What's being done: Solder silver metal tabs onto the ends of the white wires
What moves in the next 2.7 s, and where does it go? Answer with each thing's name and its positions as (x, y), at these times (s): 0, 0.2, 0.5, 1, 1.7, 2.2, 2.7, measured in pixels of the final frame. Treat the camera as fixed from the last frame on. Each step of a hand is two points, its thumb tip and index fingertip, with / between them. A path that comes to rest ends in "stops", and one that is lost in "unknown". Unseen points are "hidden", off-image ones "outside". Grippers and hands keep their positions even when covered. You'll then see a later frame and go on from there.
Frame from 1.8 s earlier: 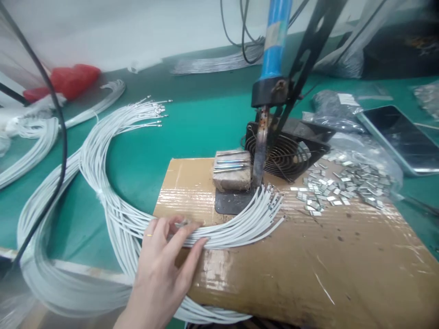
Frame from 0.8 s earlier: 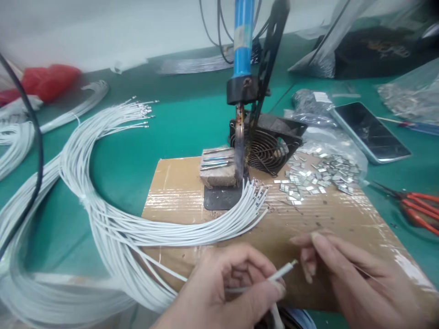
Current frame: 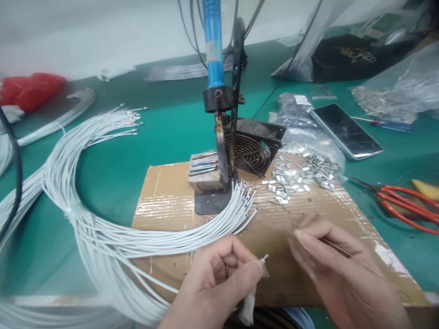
white wire: (259, 264) (251, 256) (251, 258) (253, 261) (254, 268) (254, 255) (225, 266)
thin solder wire: (336, 248) (328, 269) (320, 280) (316, 279) (314, 275) (313, 272) (304, 282)
left hand: (274, 256)/(260, 277) (263, 246)/(256, 268) (264, 246)/(247, 270) (269, 251)/(247, 267) (272, 264)/(244, 280) (270, 246)/(250, 268) (257, 242)/(244, 253)
right hand: (290, 235)/(295, 258) (272, 243)/(270, 254) (259, 258)/(252, 255) (258, 258)/(256, 268) unknown

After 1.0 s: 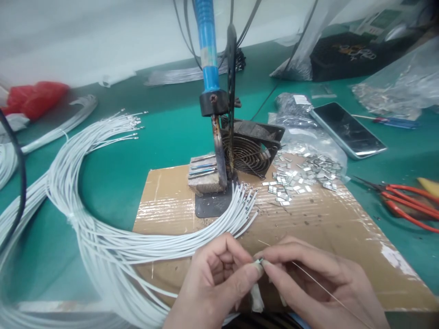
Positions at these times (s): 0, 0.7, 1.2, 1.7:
white wire: (255, 265) (256, 272) (255, 258) (227, 270)
thin solder wire: (319, 284) (318, 280) (317, 277) (307, 288)
left hand: (270, 256)/(248, 271) (273, 269)/(246, 285) (271, 250)/(251, 272) (257, 246)/(245, 258)

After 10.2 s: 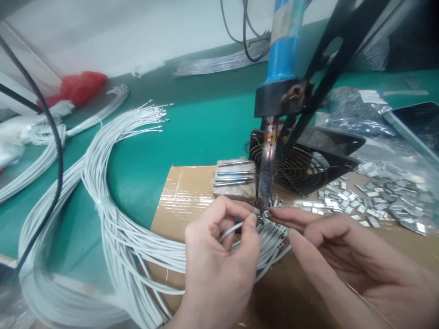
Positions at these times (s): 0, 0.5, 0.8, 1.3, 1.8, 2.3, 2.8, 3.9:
thin solder wire: (355, 292) (353, 292) (354, 294) (354, 295) (357, 298) (349, 291) stops

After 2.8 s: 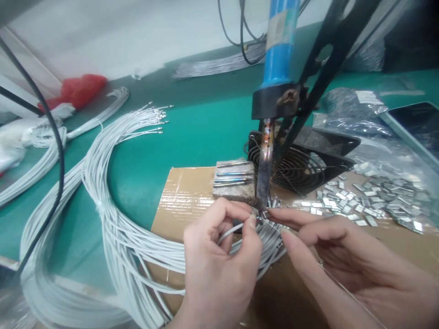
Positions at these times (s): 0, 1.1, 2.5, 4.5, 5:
white wire: (231, 231) (231, 231) (232, 232) (278, 308) (290, 291)
white wire: hidden hidden hidden (267, 264) (276, 300)
thin solder wire: (343, 288) (343, 291) (339, 285) outside outside
silver metal tab: (263, 217) (263, 216) (265, 217) (313, 291) (313, 277)
left hand: (252, 222)/(254, 227) (251, 221)/(256, 229) (255, 225)/(257, 230) (224, 301)/(232, 311) (234, 298)/(252, 316)
right hand: (283, 238)/(293, 250) (283, 240)/(292, 253) (277, 238)/(288, 245) outside/(406, 260) unknown

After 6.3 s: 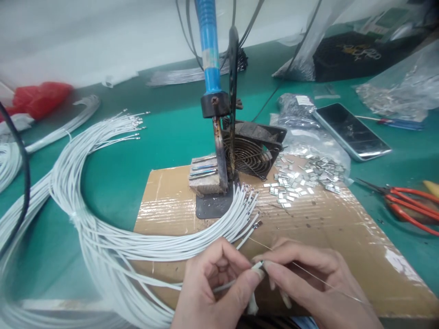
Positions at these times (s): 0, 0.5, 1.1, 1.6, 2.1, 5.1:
white wire: (235, 282) (232, 292) (234, 275) (250, 258) (223, 259) outside
thin solder wire: (309, 272) (310, 279) (318, 271) (310, 269) (300, 267) hidden
left hand: (279, 264)/(247, 280) (266, 292)/(248, 303) (262, 261)/(249, 283) (262, 246)/(241, 280) (253, 238)/(241, 246) outside
right hand: (266, 270)/(262, 270) (264, 286)/(274, 306) (260, 285)/(264, 285) unknown

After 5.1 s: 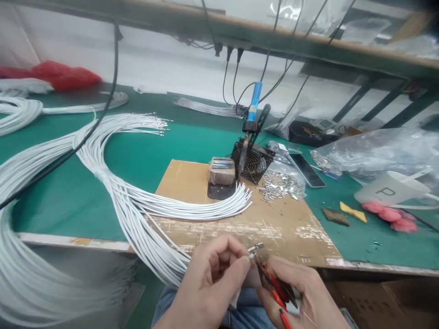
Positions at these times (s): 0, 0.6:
left hand: (256, 254)/(248, 272) (256, 254)/(259, 267)

